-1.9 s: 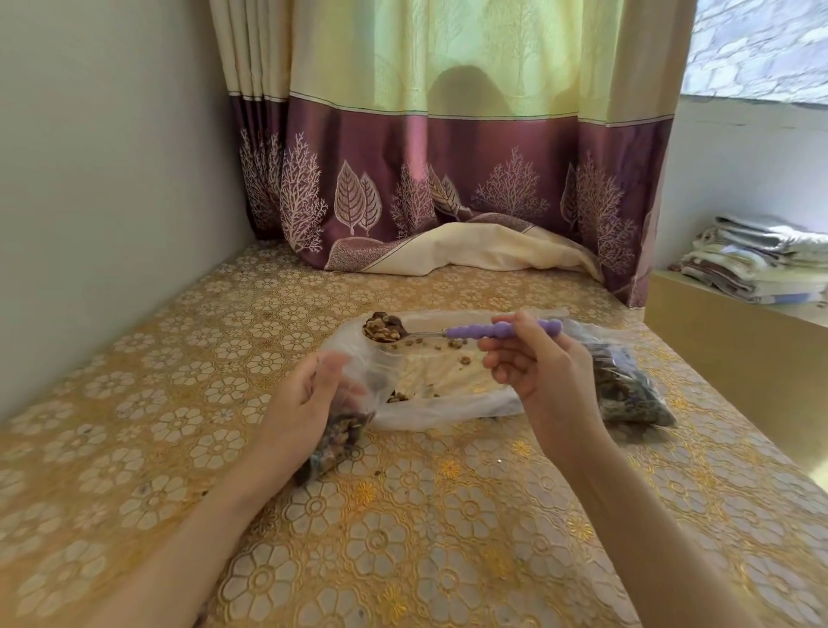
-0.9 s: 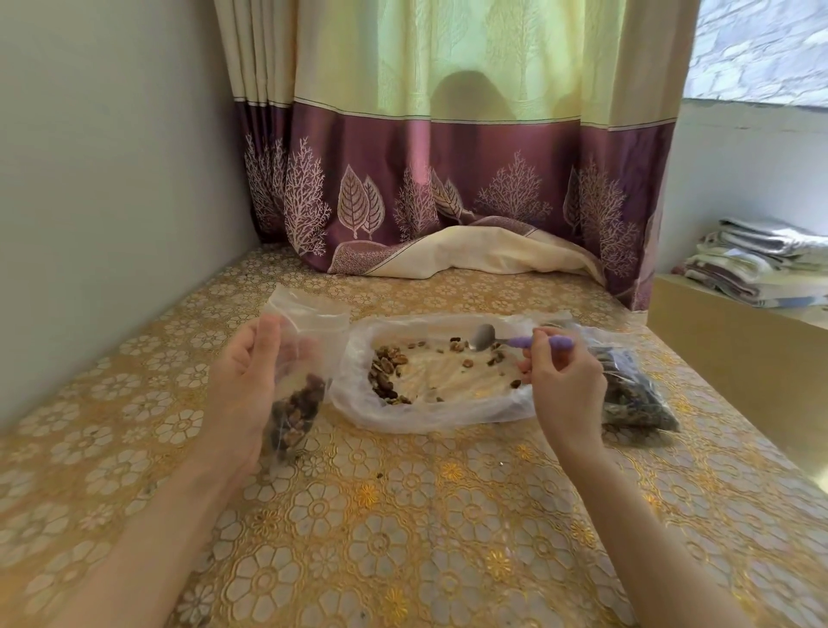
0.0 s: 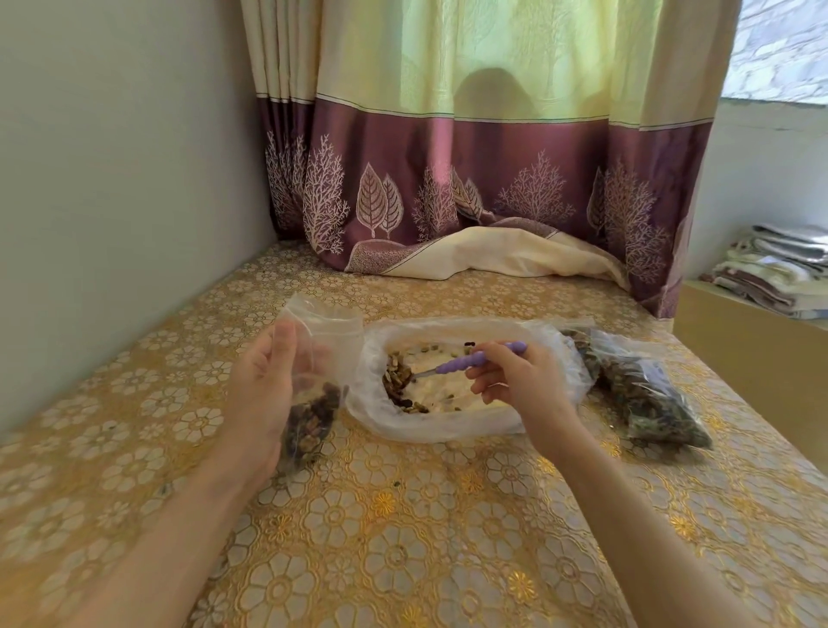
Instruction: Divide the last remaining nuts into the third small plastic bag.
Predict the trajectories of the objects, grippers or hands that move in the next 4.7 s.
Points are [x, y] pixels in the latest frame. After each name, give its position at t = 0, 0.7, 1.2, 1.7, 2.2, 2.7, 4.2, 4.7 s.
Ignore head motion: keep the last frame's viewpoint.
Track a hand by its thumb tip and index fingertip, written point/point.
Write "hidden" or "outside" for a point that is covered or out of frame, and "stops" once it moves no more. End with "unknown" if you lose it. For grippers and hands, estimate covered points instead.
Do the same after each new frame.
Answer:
metal spoon with purple handle: [455, 365] [482, 317] [418, 288] [488, 289] [486, 362] [455, 374] [382, 291] [476, 330]
left hand: [290, 319]/[326, 333] [308, 322]/[330, 356] [312, 332]/[343, 350] [298, 322]/[328, 347] [298, 322]/[328, 352] [296, 321]/[324, 352] [299, 321]/[331, 329] [287, 317]/[316, 345]
right hand: [482, 347]/[463, 372] [528, 303]/[514, 317] [458, 263]/[437, 273] [533, 259]/[516, 279] [519, 327]/[505, 342] [486, 350]/[468, 370] [422, 265]/[397, 278] [511, 301]/[484, 334]

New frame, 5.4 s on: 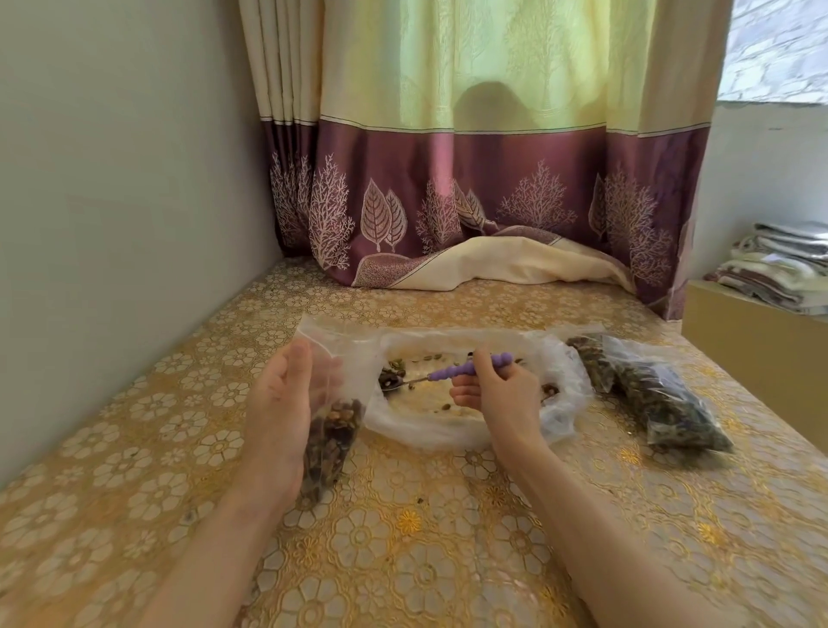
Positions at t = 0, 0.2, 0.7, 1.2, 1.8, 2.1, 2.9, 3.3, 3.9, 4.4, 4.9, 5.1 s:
metal spoon with purple handle: [445, 372] [442, 374] [450, 374] [461, 308] [456, 301] [474, 345] [433, 365] [451, 306] [438, 294] [502, 358] [500, 388] [519, 407]
small clear zip bag of nuts: [336, 408] [338, 408] [340, 409] [338, 407] [334, 408] [336, 408] [336, 409] [337, 408] [333, 411] [347, 430] [368, 434] [371, 441]
left hand: [306, 338]/[339, 367] [305, 336]/[338, 378] [307, 337]/[339, 369] [307, 340]/[344, 354] [301, 337]/[340, 350] [304, 338]/[340, 351] [303, 340]/[340, 370] [303, 341]/[336, 366] [297, 337]/[339, 363] [343, 375]/[362, 358] [377, 406]/[366, 413] [391, 409]/[365, 429]
right hand: [477, 351]/[452, 376] [470, 357]/[445, 381] [479, 367]/[462, 380] [507, 297]/[492, 311] [505, 278]/[482, 299] [500, 323]/[475, 345] [468, 360]/[447, 367] [495, 290]/[474, 306] [486, 277]/[470, 290] [536, 331]/[520, 346] [532, 349]/[511, 367] [560, 374]/[535, 387]

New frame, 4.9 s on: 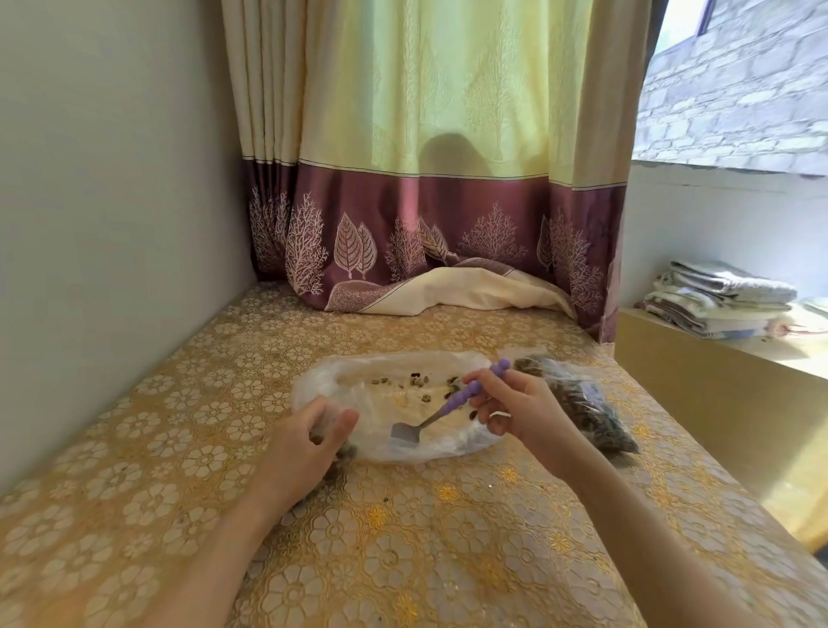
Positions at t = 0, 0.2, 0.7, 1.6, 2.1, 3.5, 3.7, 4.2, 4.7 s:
metal spoon with purple handle: [453, 403] [467, 417] [485, 437] [530, 434] [546, 440] [517, 417] [510, 408] [433, 371] [500, 388]
small clear zip bag of nuts: [343, 443] [345, 449] [359, 452] [362, 468] [368, 472] [352, 466] [351, 459] [344, 445] [352, 459]
tray lined with white plastic: [404, 404] [404, 404] [404, 404] [404, 404] [404, 404] [419, 413] stops
left hand: [351, 417]/[340, 426] [362, 421]/[339, 440] [373, 427]/[352, 443] [385, 444]/[350, 459] [388, 451]/[346, 463] [374, 414]/[374, 440] [356, 399]/[365, 424] [344, 387]/[360, 407] [357, 406]/[374, 417]
right hand: [478, 370]/[461, 385] [498, 391]/[479, 401] [517, 425]/[504, 437] [570, 412]/[532, 438] [582, 411]/[546, 447] [537, 406]/[516, 415] [533, 399]/[512, 406] [466, 360]/[448, 363] [530, 371]/[505, 391]

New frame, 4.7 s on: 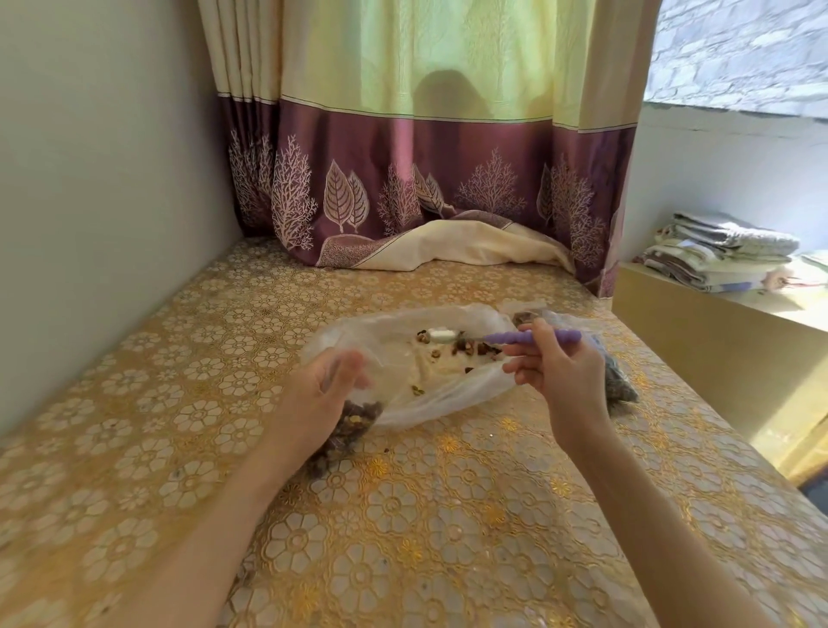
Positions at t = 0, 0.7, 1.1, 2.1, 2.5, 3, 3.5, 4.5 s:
metal spoon with purple handle: [503, 337] [538, 361] [530, 349] [490, 355] [496, 335] [435, 305] [466, 293] [473, 331]
small clear zip bag of nuts: [352, 409] [376, 416] [375, 418] [366, 413] [349, 406] [341, 394] [346, 390] [350, 400]
left hand: [355, 354]/[373, 368] [387, 388]/[354, 422] [386, 383]/[370, 423] [372, 363]/[380, 414] [343, 345]/[372, 369] [334, 339]/[359, 349] [337, 340]/[351, 335] [336, 348]/[361, 374]
right hand: [535, 319]/[508, 340] [568, 346]/[536, 364] [553, 333]/[535, 348] [519, 358]/[510, 357] [532, 332]/[518, 339] [472, 280]/[450, 300] [501, 289]/[486, 293] [499, 321]/[479, 332]

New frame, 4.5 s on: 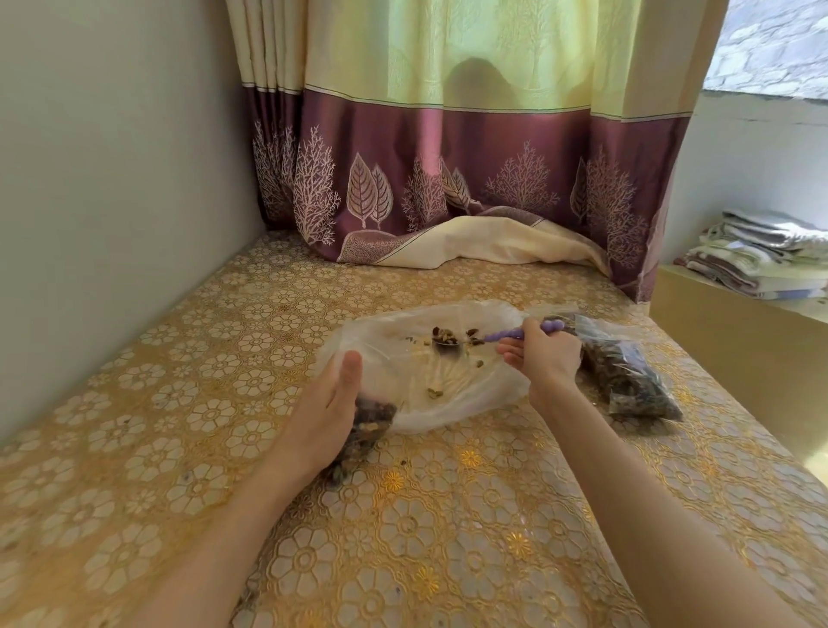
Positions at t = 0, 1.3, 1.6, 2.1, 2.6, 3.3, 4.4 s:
metal spoon with purple handle: [499, 337] [457, 306] [453, 302] [539, 334] [454, 410] [437, 349] [381, 376]
small clear zip bag of nuts: [365, 409] [361, 407] [358, 403] [300, 371] [292, 363] [259, 363] [274, 370]
tray lined with white plastic: [430, 365] [430, 365] [430, 365] [430, 365] [433, 361] [413, 401] [413, 401]
left hand: [350, 355]/[377, 381] [346, 352]/[382, 367] [341, 338]/[380, 361] [262, 305]/[314, 327] [250, 305]/[306, 317] [204, 299]/[264, 316] [246, 301]/[282, 339]
right hand: [527, 327]/[505, 338] [494, 281]/[474, 297] [493, 291]/[471, 290] [522, 255]/[513, 284] [398, 405]/[416, 424] [441, 261]/[419, 318] [392, 355]/[375, 379]

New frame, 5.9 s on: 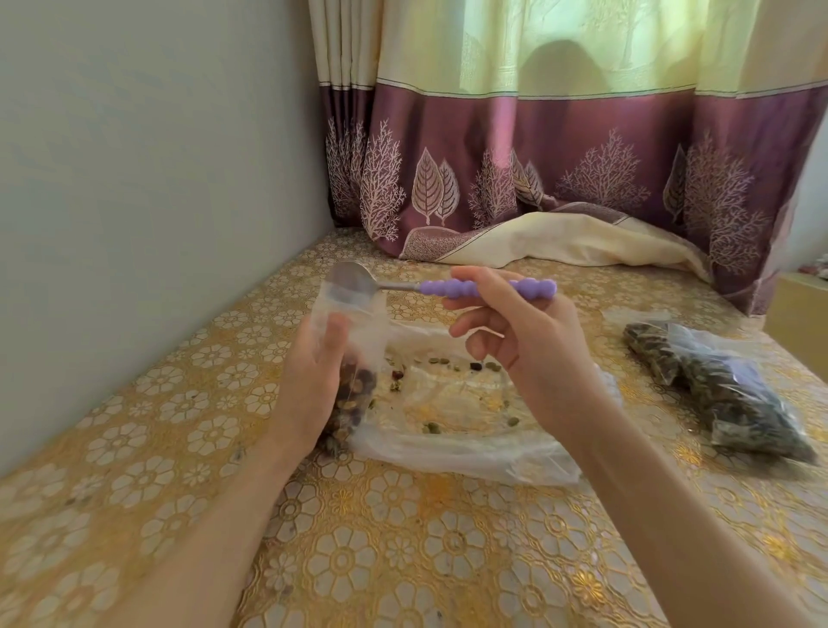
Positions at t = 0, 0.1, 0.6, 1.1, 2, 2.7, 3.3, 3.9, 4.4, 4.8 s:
metal spoon with purple handle: [441, 287] [451, 281] [464, 360] [462, 352] [445, 277] [454, 352] [431, 366] [426, 364] [460, 347] [451, 282]
small clear zip bag of nuts: [352, 370] [352, 370] [349, 370] [347, 368] [353, 370] [321, 356] [325, 360] [334, 363] [339, 364] [350, 369]
left hand: [337, 315]/[361, 318] [334, 312]/[357, 316] [319, 311]/[342, 320] [318, 312]/[342, 322] [328, 311]/[354, 322] [290, 293]/[317, 301] [296, 294]/[320, 309] [304, 301]/[330, 307] [314, 299]/[337, 314] [333, 313]/[351, 323]
right hand: [472, 271]/[450, 279] [486, 260]/[462, 270] [488, 312]/[465, 370] [475, 329]/[457, 354] [472, 263]/[446, 277] [476, 302]/[454, 360] [452, 334]/[424, 373] [436, 348]/[419, 367] [483, 332]/[464, 352] [478, 266]/[452, 281]

